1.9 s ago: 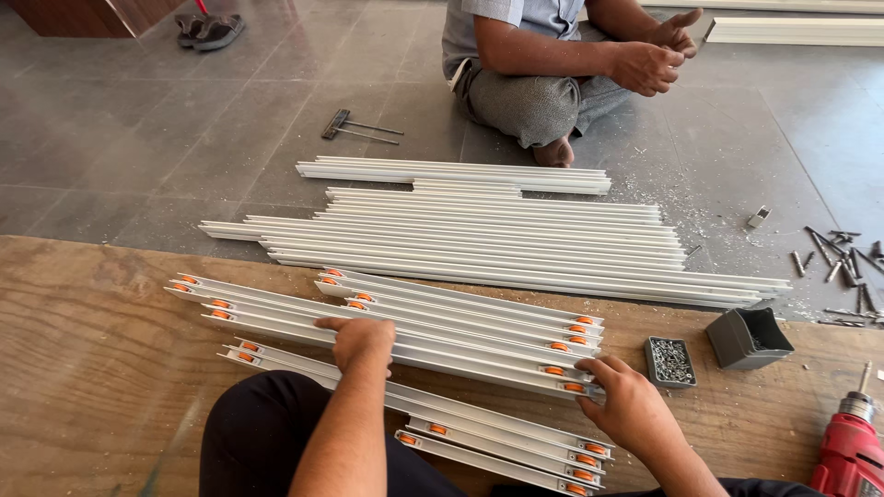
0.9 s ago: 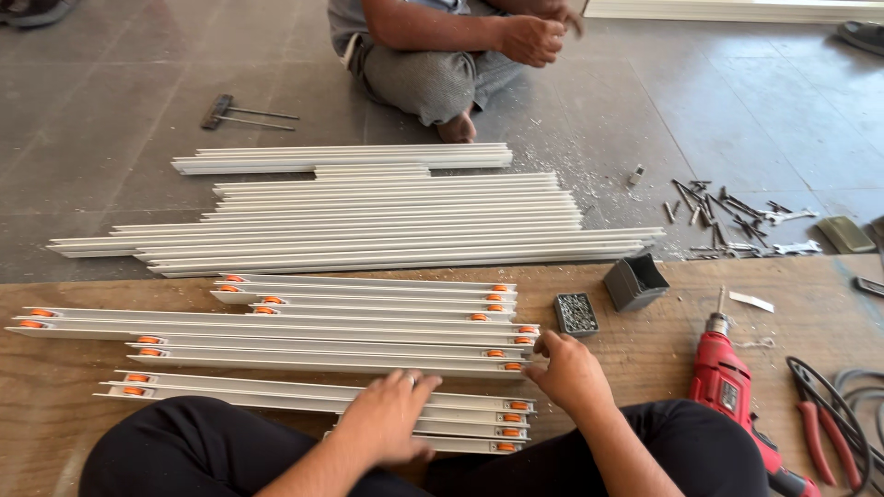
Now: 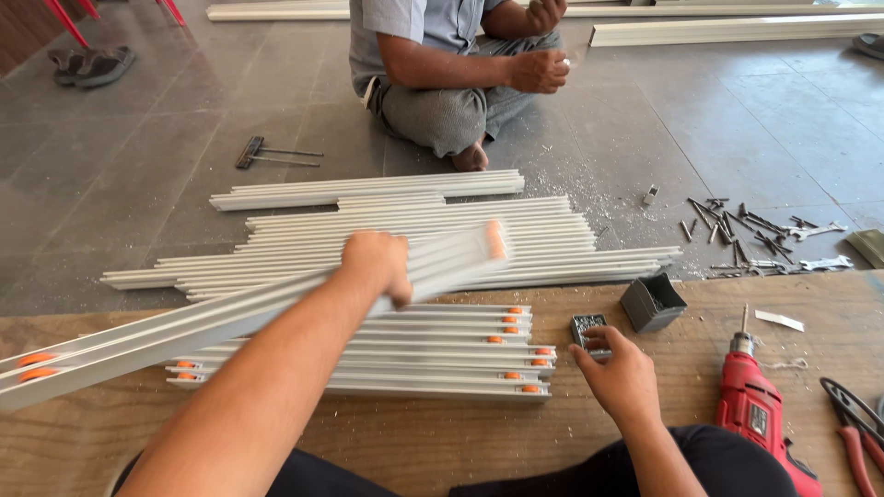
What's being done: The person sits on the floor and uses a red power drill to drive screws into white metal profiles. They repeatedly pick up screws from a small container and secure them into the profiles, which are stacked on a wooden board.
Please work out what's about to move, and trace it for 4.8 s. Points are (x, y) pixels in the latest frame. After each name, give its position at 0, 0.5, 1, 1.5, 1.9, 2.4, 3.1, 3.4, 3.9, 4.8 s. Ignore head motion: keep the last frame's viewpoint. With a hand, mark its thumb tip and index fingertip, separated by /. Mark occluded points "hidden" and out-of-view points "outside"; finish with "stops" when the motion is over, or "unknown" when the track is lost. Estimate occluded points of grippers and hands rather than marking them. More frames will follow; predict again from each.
pair of long white profiles with orange rollers: (235, 315) (312, 248) (308, 332) (292, 431) (312, 440) (344, 439) (321, 436) (316, 431) (316, 431) (327, 416)
pair of short white profiles with orange rollers: (421, 273) (346, 162) (207, 273) (196, 401) (218, 421) (243, 413) (389, 405) (436, 409) (447, 401) (527, 366)
left hand: (396, 307)/(393, 265) (350, 191)/(316, 181) (252, 273)/(211, 289) (234, 390)/(178, 417) (265, 409)/(199, 432) (270, 403)/(196, 425) (247, 398)/(188, 428) (269, 370)/(209, 368) (391, 467)/(394, 376) (372, 433)/(392, 380)
right hand: (574, 349)/(588, 334) (478, 392)/(482, 356) (492, 437)/(469, 388) (517, 436)/(485, 411) (512, 435)/(486, 413) (336, 416)/(339, 403) (472, 406)/(481, 411) (514, 415)/(521, 403) (481, 407)/(480, 407) (580, 374)/(579, 373)

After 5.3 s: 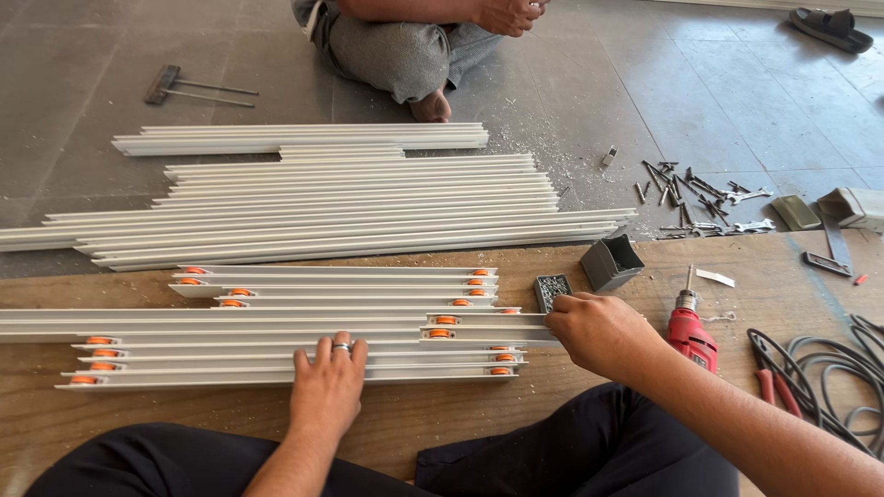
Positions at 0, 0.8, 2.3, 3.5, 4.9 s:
pair of short white profiles with orange rollers: (514, 329) (461, 394) (424, 384) (441, 363) (433, 376)
red corded power drill: (692, 342) (692, 342) (692, 342) (735, 320) (771, 315)
left hand: (340, 391)/(351, 345) (361, 378)/(359, 313) (413, 397)/(434, 350) (524, 334)/(519, 311) (528, 275)/(528, 287)
right hand: (567, 332)/(566, 332) (491, 402)/(489, 395) (530, 363)/(524, 357) (699, 357)/(733, 306) (789, 392)/(767, 328)

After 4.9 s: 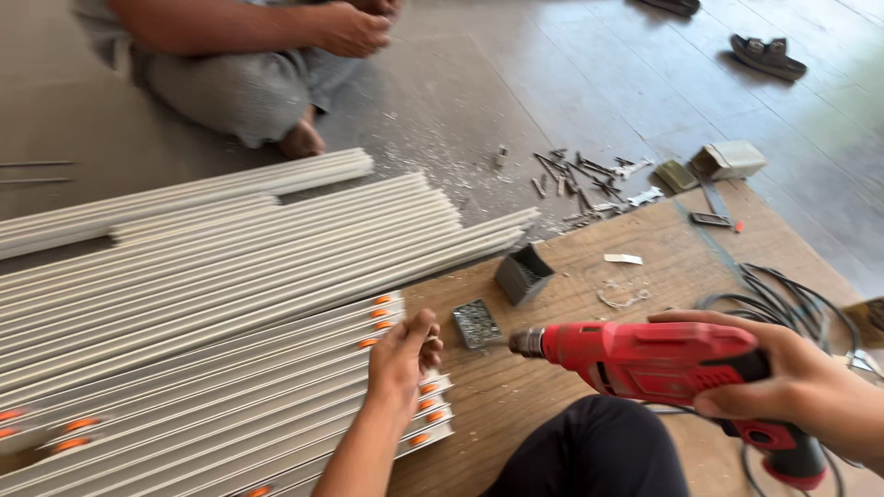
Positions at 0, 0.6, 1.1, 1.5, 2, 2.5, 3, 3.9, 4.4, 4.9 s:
red corded power drill: (649, 362) (501, 422) (514, 417) (523, 405) (567, 401) (514, 421) (457, 441) (456, 440) (450, 440) (402, 455)
small metal screw: (431, 329) (326, 383) (333, 390) (338, 397) (388, 419) hidden hidden hidden hidden hidden
left hand: (430, 315)/(434, 326) (310, 382)/(328, 390) (314, 382)/(334, 393) (325, 390)/(338, 397) (387, 445)/(393, 412) (414, 470)/(405, 408) (416, 473)/(418, 425) (417, 461)/(423, 421) (418, 457)/(423, 421) (416, 454)/(416, 418)
right hand: (688, 401)/(659, 330) (570, 462)/(524, 361) (581, 460)/(530, 360) (573, 437)/(545, 367) (607, 424)/(601, 365) (559, 455)/(538, 360) (504, 479)/(478, 379) (501, 480)/(467, 383) (492, 481)/(468, 391) (462, 483)/(424, 397)

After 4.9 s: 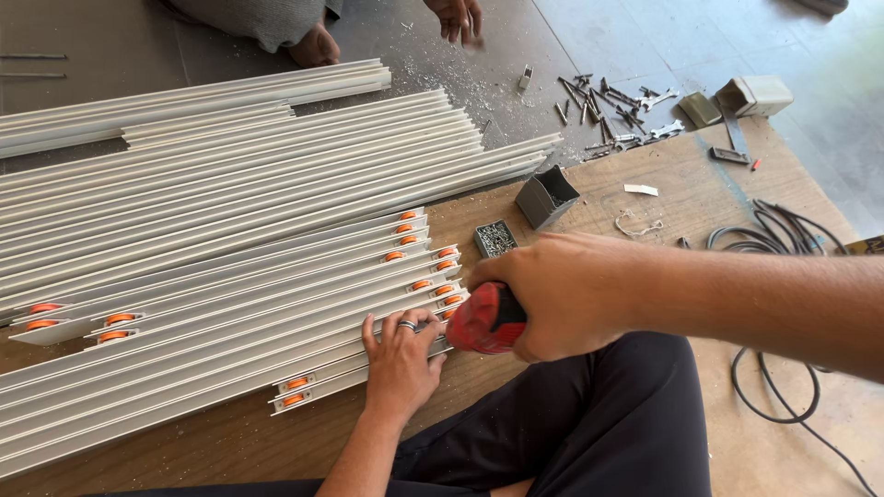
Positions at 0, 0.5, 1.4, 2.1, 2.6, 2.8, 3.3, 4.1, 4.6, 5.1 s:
red corded power drill: (486, 320) (485, 327) (487, 330) (475, 338) (479, 337) (477, 336) (480, 337) (486, 322) (580, 282) (573, 279)
left hand: (445, 362)/(444, 331) (442, 362)/(447, 331) (442, 359)/(449, 332) (444, 361)/(449, 334) (443, 362)/(449, 334) (444, 362)/(448, 334) (445, 360)/(449, 333) (443, 358)/(445, 329) (445, 360)/(456, 338) (470, 322)/(469, 299)
right hand: (526, 359)/(479, 290) (541, 355)/(480, 308) (540, 361)/(470, 302) (536, 358)/(461, 316) (540, 355)/(462, 310) (538, 353)/(463, 310) (542, 352)/(468, 315) (537, 351)/(466, 290) (614, 313)/(561, 260) (609, 309)/(566, 257)

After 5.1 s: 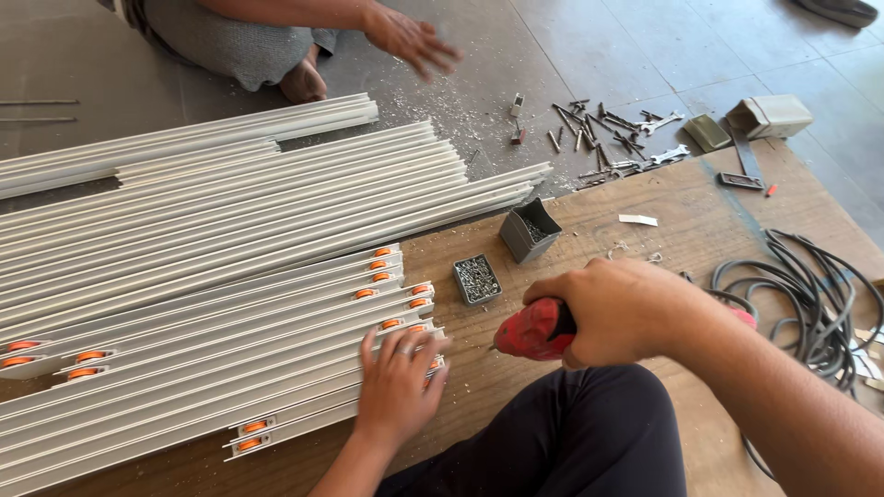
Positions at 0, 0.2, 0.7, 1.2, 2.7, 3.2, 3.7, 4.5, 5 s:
red corded power drill: (536, 331) (541, 322) (549, 319) (567, 328) (518, 343) (545, 348) (515, 357) (452, 349) (444, 352)
small metal screw: hidden hidden hidden (462, 275) (371, 328) (378, 331) hidden hidden hidden
left hand: (445, 365)/(444, 340) (472, 293)/(474, 284) (481, 285)/(472, 286) (462, 269)/(464, 273) (359, 326)/(370, 330) (376, 335)/(382, 331) (416, 400)/(423, 358) stops
right hand: (572, 369)/(532, 305) (579, 357)/(541, 302) (583, 360)/(543, 295) (609, 366)/(540, 292) (563, 397)/(517, 299) (587, 402)/(551, 306) (542, 409)/(513, 310) (479, 403)/(452, 306) (474, 405)/(443, 317)

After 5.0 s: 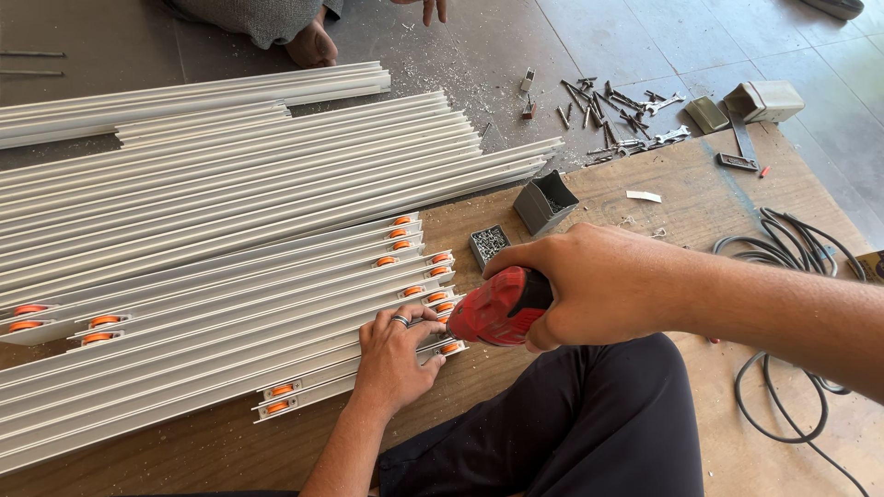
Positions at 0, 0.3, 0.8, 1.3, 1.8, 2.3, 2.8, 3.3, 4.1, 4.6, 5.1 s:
red corded power drill: (499, 308) (500, 309) (486, 311) (468, 313) (467, 320) (464, 314) (471, 303) (450, 299) (492, 290) (523, 251) (526, 257)
left hand: (442, 365)/(444, 330) (443, 366)/(444, 332) (440, 365)/(438, 328) (439, 364)/(436, 325) (441, 364)/(438, 326) (493, 365)/(466, 286) (490, 356)/(480, 281) (463, 349)/(456, 293) (529, 324)/(527, 267) (580, 292)/(575, 233) (562, 302)/(553, 242)
right hand: (535, 355)/(493, 276) (534, 354)/(491, 279) (523, 350)/(484, 291) (516, 339)/(467, 289) (523, 345)/(455, 295) (500, 360)/(471, 286) (527, 341)/(466, 288) (488, 336)/(508, 322) (756, 291)/(784, 219) outside outside

